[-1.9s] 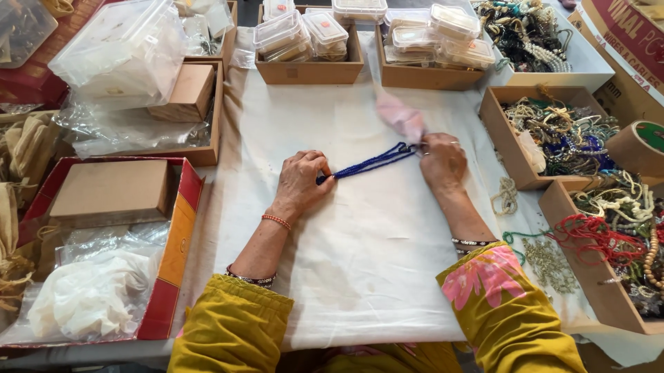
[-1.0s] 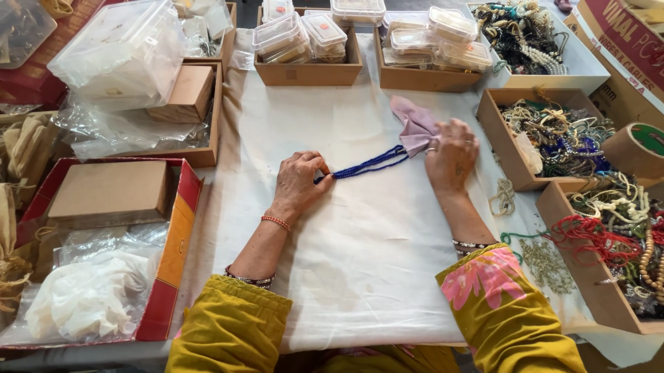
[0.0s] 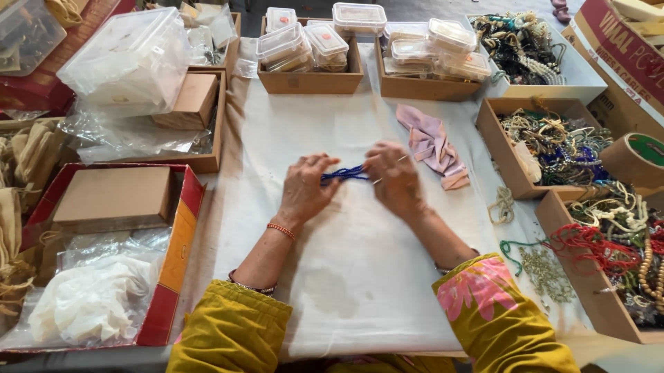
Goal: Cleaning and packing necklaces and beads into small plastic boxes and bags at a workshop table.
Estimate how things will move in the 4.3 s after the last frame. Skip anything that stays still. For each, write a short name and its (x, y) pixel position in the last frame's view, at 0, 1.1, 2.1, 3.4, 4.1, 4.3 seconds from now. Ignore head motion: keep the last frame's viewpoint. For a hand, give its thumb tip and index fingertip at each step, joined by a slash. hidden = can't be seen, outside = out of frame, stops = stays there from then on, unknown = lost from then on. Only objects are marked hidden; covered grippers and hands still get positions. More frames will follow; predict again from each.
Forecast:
blue beaded necklace: (349, 173) (350, 177) (363, 171) (397, 154) (352, 175) (392, 160)
pink cloth: (432, 146) (432, 146) (424, 130) (360, 170) (364, 147) (347, 163)
left hand: (337, 181)/(336, 163) (339, 166)/(341, 161) (320, 175)/(318, 170) (335, 180)/(327, 171) (341, 181)/(332, 150) (342, 179)/(346, 168)
right hand: (372, 167)/(370, 164) (360, 182)/(355, 172) (423, 153)/(432, 131) (351, 186)/(342, 165) (382, 162)/(379, 153) (348, 188)/(343, 166)

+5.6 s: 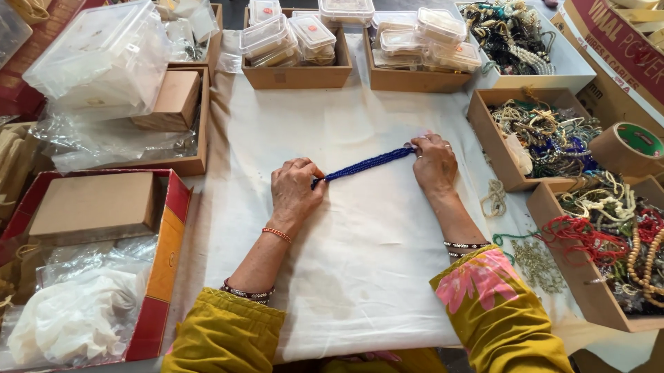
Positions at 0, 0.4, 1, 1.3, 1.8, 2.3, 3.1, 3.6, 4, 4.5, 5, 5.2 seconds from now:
blue beaded necklace: (367, 164) (378, 162) (357, 170) (354, 170) (362, 165) (377, 161) (383, 149) (366, 169) (353, 172) (359, 170) (396, 155) (395, 156)
pink cloth: (425, 137) (336, 165) (368, 147) (369, 149) (409, 137) (338, 169) (362, 163) (418, 148) (364, 149) (384, 144) (349, 173) (358, 163)
left hand: (323, 182)/(322, 179) (315, 180)/(315, 175) (317, 180)/(317, 174) (315, 178)/(317, 172) (318, 181)/(318, 178) (330, 186)/(324, 184) (332, 190)/(331, 185) (328, 184)/(330, 174) (330, 185)/(328, 179) (332, 183)/(329, 165) (340, 167)/(348, 167) (349, 183)/(348, 175)
right hand: (415, 148)/(410, 140) (343, 183)/(329, 172) (377, 160)/(362, 152) (374, 166)/(361, 162) (410, 153)/(402, 146) (352, 180)/(339, 169) (358, 175)/(346, 166) (419, 152)/(410, 141) (376, 169)/(364, 158) (394, 168)/(382, 149) (343, 193)/(351, 162) (365, 184)/(345, 160)

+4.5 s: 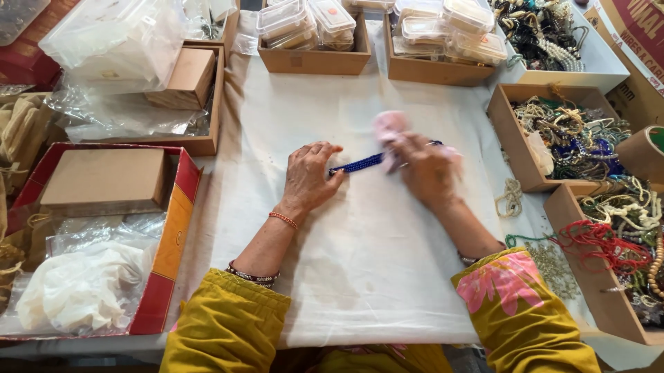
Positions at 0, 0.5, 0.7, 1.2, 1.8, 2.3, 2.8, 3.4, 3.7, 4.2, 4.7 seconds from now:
blue beaded necklace: (370, 161) (410, 147) (408, 147) (376, 156) (399, 147) (380, 159) (382, 156) (373, 158) (382, 155) (380, 155) (406, 149)
pink cloth: (397, 135) (361, 162) (370, 153) (399, 147) (365, 163) (401, 134) (429, 140) (393, 152) (426, 135) (414, 146) (373, 169)
left hand: (342, 173)/(340, 154) (351, 156)/(360, 157) (359, 173)/(358, 165) (341, 174)/(340, 169) (342, 170)/(338, 167) (342, 172)/(338, 166) (341, 171)/(336, 169) (335, 169)/(332, 156) (340, 170)/(339, 155) (341, 175)/(337, 169) (341, 173)/(338, 167)
right hand: (406, 161)/(395, 140) (354, 183)/(364, 151) (376, 175)/(357, 149) (398, 152)/(393, 141) (374, 172)/(359, 156) (404, 149)/(391, 131) (432, 148)/(420, 134) (404, 160)/(385, 147) (429, 141)/(424, 126) (414, 145)/(410, 137) (379, 177)/(356, 161)

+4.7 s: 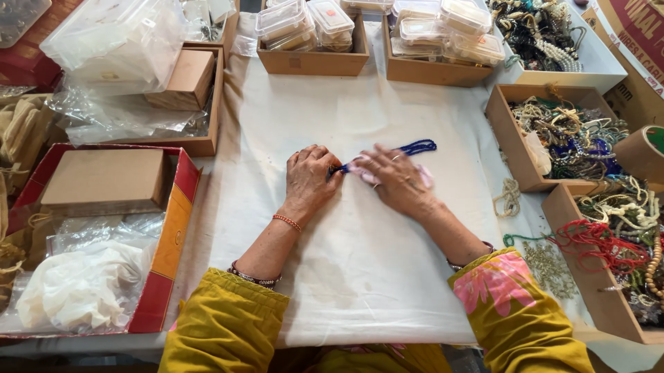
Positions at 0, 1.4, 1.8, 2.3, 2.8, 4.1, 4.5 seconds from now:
blue beaded necklace: (407, 149) (401, 151) (382, 157) (402, 148) (381, 160) (383, 157) (399, 151)
pink cloth: (373, 170) (409, 170) (430, 148) (423, 166) (426, 141) (483, 177) (407, 167)
right hand: (379, 177)/(357, 162) (361, 180)/(358, 159) (421, 144)/(421, 139) (372, 173)/(361, 161) (418, 147)/(415, 128) (444, 150)/(429, 136) (379, 174)/(354, 158)

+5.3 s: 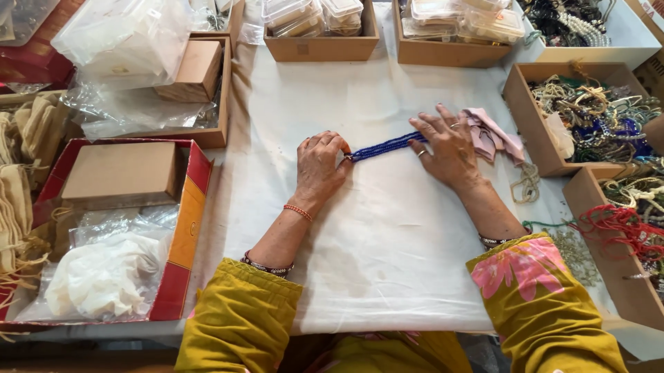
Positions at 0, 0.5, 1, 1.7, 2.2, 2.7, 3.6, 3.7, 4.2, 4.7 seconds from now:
blue beaded necklace: (386, 146) (382, 160) (351, 141) (382, 152) (372, 156) (379, 166) (392, 135) (389, 136) (384, 147) (367, 158)
pink cloth: (491, 136) (491, 136) (491, 136) (491, 136) (491, 136) (491, 136) (491, 136) (491, 136) (491, 148) (408, 141)
left hand: (350, 158)/(348, 151) (362, 157)/(366, 152) (302, 133)/(299, 125) (356, 153)/(368, 141) (371, 158)/(373, 140) (374, 159)/(370, 157) (350, 146)/(352, 143) (346, 147)/(346, 143) (345, 166)/(341, 161) (352, 174)/(349, 171)
right hand: (412, 142)/(414, 118) (383, 173)/(376, 156) (395, 150)/(400, 144) (395, 152)/(393, 133) (380, 157)/(380, 152) (378, 164)/(374, 152) (444, 114)/(451, 117) (443, 116)/(450, 118) (461, 137)/(467, 123) (381, 160)/(371, 146)

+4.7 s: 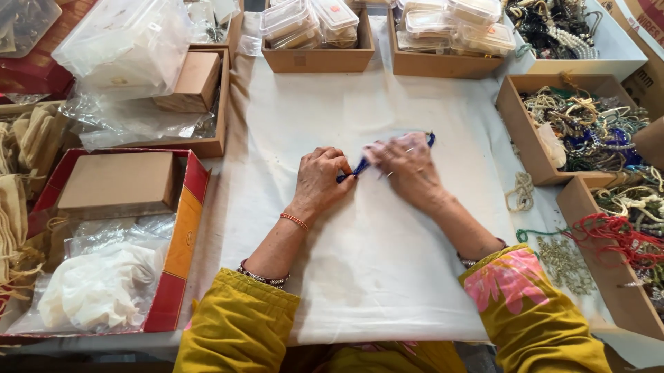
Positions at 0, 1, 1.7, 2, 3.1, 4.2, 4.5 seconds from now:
blue beaded necklace: (365, 163) (394, 157) (375, 154) (361, 157) (358, 164) (363, 141) (341, 148)
pink cloth: (405, 144) (455, 132) (471, 142) stops
left hand: (350, 178)/(347, 176) (351, 178)/(347, 175) (331, 165)/(330, 158) (359, 184)/(361, 162) (365, 164)/(364, 159) (304, 124)/(311, 133) (286, 124)/(291, 112)
right hand: (379, 164)/(369, 150) (455, 138)/(448, 127) (421, 153)/(417, 142) (380, 172)/(371, 165) (373, 168)/(369, 153) (421, 133)/(418, 126) (397, 147)/(393, 144)

